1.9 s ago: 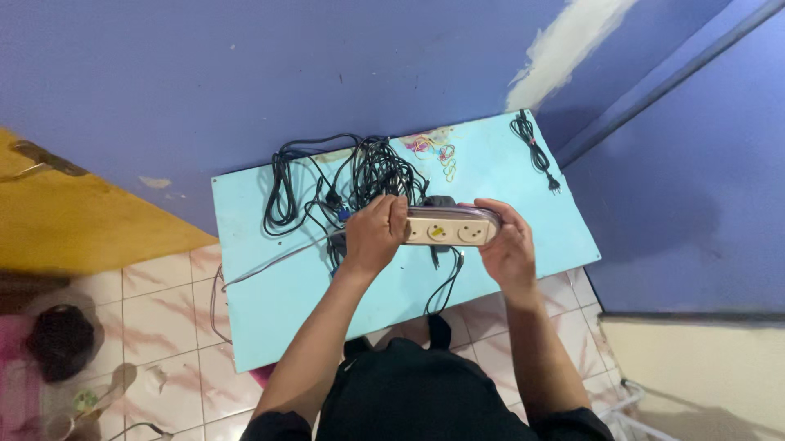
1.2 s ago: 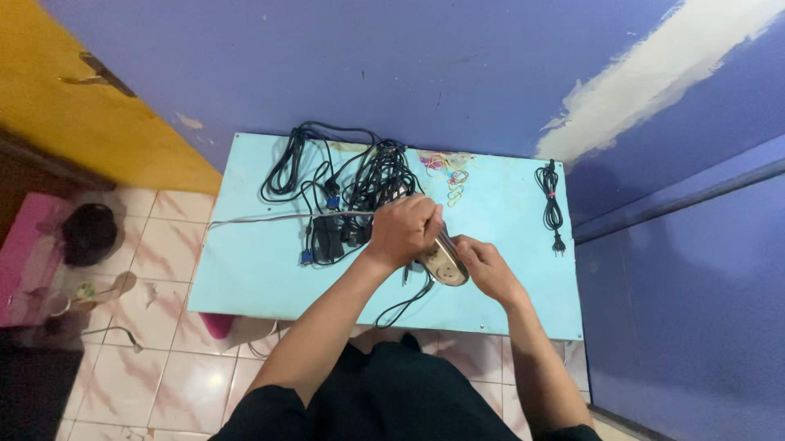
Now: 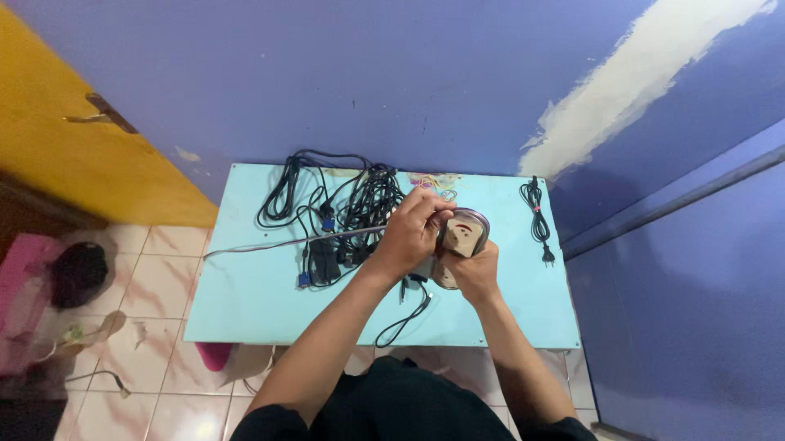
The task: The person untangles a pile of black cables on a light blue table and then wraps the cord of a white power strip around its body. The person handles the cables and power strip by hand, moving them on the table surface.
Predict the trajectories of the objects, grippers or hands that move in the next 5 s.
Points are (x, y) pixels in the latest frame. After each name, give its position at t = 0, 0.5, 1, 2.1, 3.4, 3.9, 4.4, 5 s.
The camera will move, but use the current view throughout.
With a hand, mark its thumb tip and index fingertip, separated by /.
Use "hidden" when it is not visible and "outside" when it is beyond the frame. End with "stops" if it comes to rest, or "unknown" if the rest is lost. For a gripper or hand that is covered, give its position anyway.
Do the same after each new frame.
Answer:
white power strip with cord: (457, 246) (422, 237) (422, 234) (426, 245) (422, 249) (411, 239) (405, 230) (402, 255)
left hand: (448, 210)/(451, 204) (405, 208)/(412, 201) (398, 248)/(399, 206) (400, 230)/(399, 224) (395, 215)/(389, 228) (392, 200)/(385, 213) (387, 186)/(385, 203) (425, 195)/(414, 202)
right hand: (441, 250)/(442, 233) (410, 233)/(414, 218) (411, 226)/(415, 221) (455, 232)/(449, 224) (441, 245)/(441, 235) (417, 235)/(424, 221) (415, 234)/(421, 222) (382, 274)/(384, 259)

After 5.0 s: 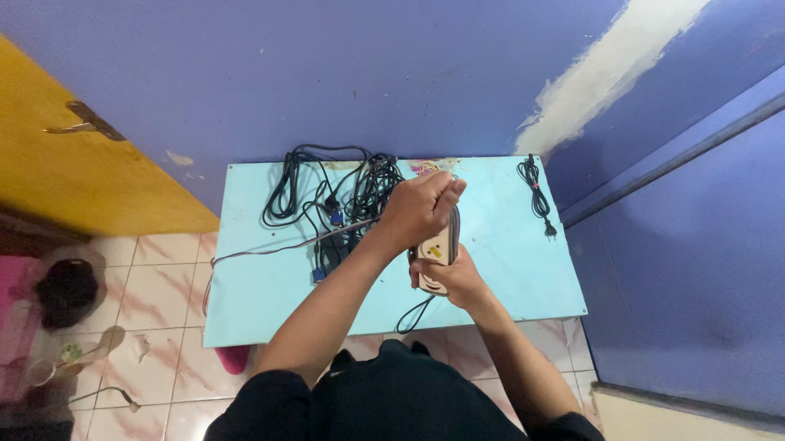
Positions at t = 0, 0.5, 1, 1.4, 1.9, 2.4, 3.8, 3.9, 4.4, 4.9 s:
white power strip with cord: (437, 245) (497, 225) (510, 227) (506, 226) (529, 222) (512, 222) (496, 244) (491, 248) (505, 247) (482, 231)
left hand: (459, 183)/(446, 191) (446, 215)/(457, 204) (460, 235)/(468, 217) (449, 241)/(456, 229) (455, 246)/(454, 225) (458, 208)/(473, 219) (498, 196)/(479, 209) (499, 196)/(480, 210) (471, 209)/(473, 207) (445, 210)/(461, 182)
right hand: (416, 266)/(415, 252) (473, 227)/(472, 216) (487, 228)/(476, 211) (485, 228)/(484, 212) (509, 216)/(511, 206) (488, 219)/(493, 205) (508, 210)/(470, 242) (495, 213)/(467, 247) (514, 223)/(484, 251) (468, 245)/(460, 232)

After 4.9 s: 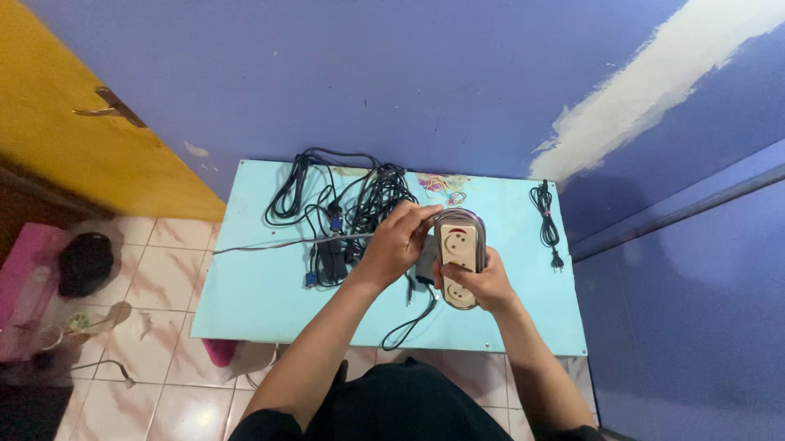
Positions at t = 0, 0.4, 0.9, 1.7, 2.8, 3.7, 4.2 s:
white power strip with cord: (460, 257) (432, 253) (469, 254) (488, 245) (414, 257) (394, 283) (394, 281)
left hand: (424, 231)/(441, 205) (407, 222)/(419, 204) (437, 226)/(443, 221) (414, 240)/(412, 246) (376, 222)/(381, 227) (409, 225)/(393, 233) (396, 207)/(396, 223)
right hand: (446, 270)/(441, 255) (420, 254)/(428, 228) (459, 251)/(470, 231) (478, 235)/(483, 218) (471, 242)/(456, 246) (421, 251)/(384, 266) (428, 254)/(383, 265)

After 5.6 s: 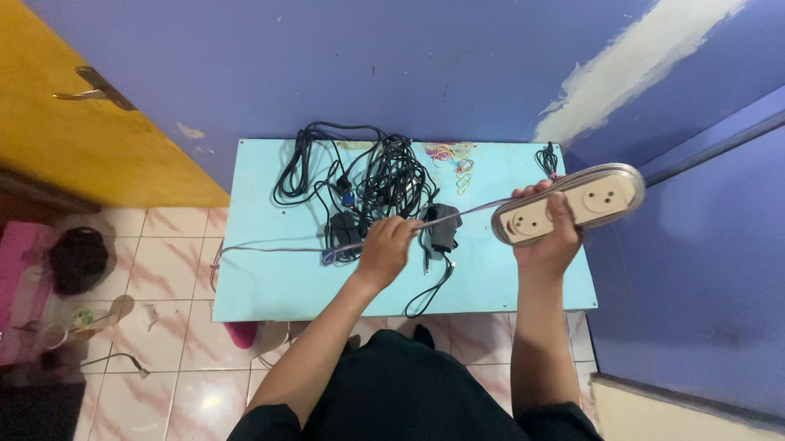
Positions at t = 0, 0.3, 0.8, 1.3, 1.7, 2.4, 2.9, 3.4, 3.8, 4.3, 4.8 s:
white power strip with cord: (565, 206) (602, 202) (607, 217) (513, 234) (519, 238) (525, 234) (496, 227) (467, 244) (449, 275) (464, 262) (499, 250)
left hand: (413, 234)/(415, 226) (348, 235)/(353, 226) (327, 251)/(319, 245) (415, 240)/(418, 221) (455, 240)/(458, 232) (472, 202)/(479, 220) (470, 189)/(458, 206) (459, 203)/(443, 213) (465, 226)/(447, 231) (460, 214)/(462, 212) (464, 194)/(493, 187)
right hand: (556, 194)/(558, 181) (599, 186)/(600, 178) (607, 201)/(599, 199) (506, 228)/(505, 213) (510, 234)/(510, 212) (515, 226)/(523, 210) (554, 202)/(544, 225) (511, 214)/(497, 222) (455, 292)/(431, 267) (437, 275)/(445, 258) (477, 264)/(481, 247)

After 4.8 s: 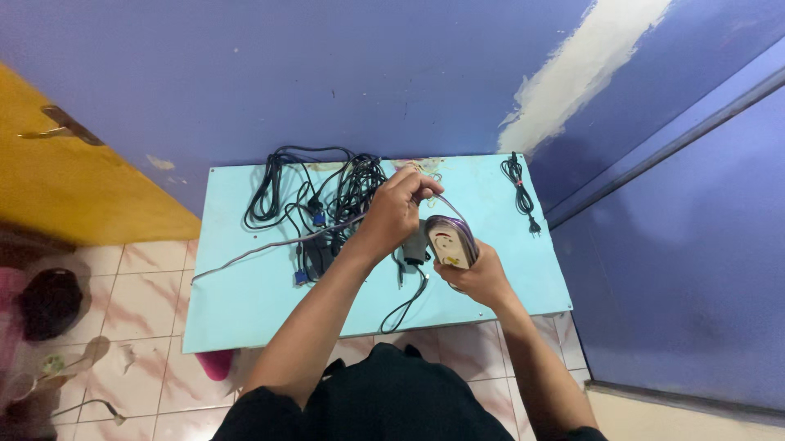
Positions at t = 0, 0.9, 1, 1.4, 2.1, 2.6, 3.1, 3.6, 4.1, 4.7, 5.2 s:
white power strip with cord: (453, 250) (490, 236) (489, 238) (492, 216) (464, 213) (434, 224) (413, 247) (428, 228) (457, 208) (453, 219) (451, 224)
left hand: (412, 197)/(437, 188) (435, 202)/(458, 196) (441, 207)/(457, 203) (468, 207)/(469, 201) (415, 215)/(417, 211) (389, 195)/(387, 210) (414, 209)/(399, 206) (408, 176)/(406, 179) (419, 204)/(423, 193) (409, 216)/(412, 211) (408, 213)/(402, 221)
right hand: (437, 267)/(440, 250) (482, 258)/(479, 243) (477, 259)/(474, 246) (471, 231)/(475, 211) (444, 209)/(442, 201) (423, 222)/(424, 211) (410, 273)/(404, 254) (410, 244)/(411, 233) (432, 214)/(436, 199) (430, 216)/(433, 201) (430, 220)/(434, 211)

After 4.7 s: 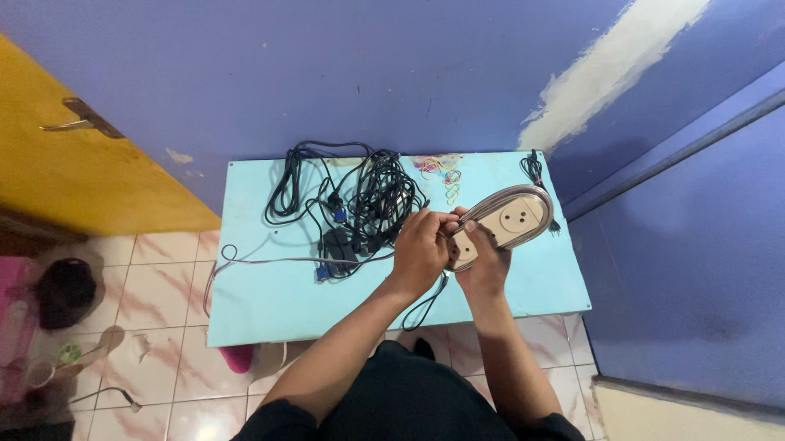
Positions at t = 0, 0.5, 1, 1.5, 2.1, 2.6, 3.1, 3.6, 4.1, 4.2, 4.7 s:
white power strip with cord: (492, 229) (488, 233) (479, 233) (455, 224) (435, 242) (435, 256) (472, 239) (492, 233) (518, 211) (521, 208) (487, 212)
left hand: (447, 226)/(450, 221) (445, 223)/(437, 229) (430, 213)/(442, 228) (424, 190)/(418, 207) (440, 200)/(427, 209) (460, 216)/(439, 223) (458, 205)/(461, 198) (485, 197)/(491, 189) (488, 205)/(494, 193) (487, 207)/(493, 194) (431, 205)/(436, 211)
right hand: (467, 225)/(469, 210) (465, 229)/(469, 219) (457, 233)/(460, 222) (505, 190)/(492, 201) (455, 227)/(451, 217) (418, 276)/(421, 264) (455, 258)/(456, 244) (473, 250)/(471, 237) (490, 221)/(500, 199) (492, 215)/(496, 197) (468, 209)/(474, 193)

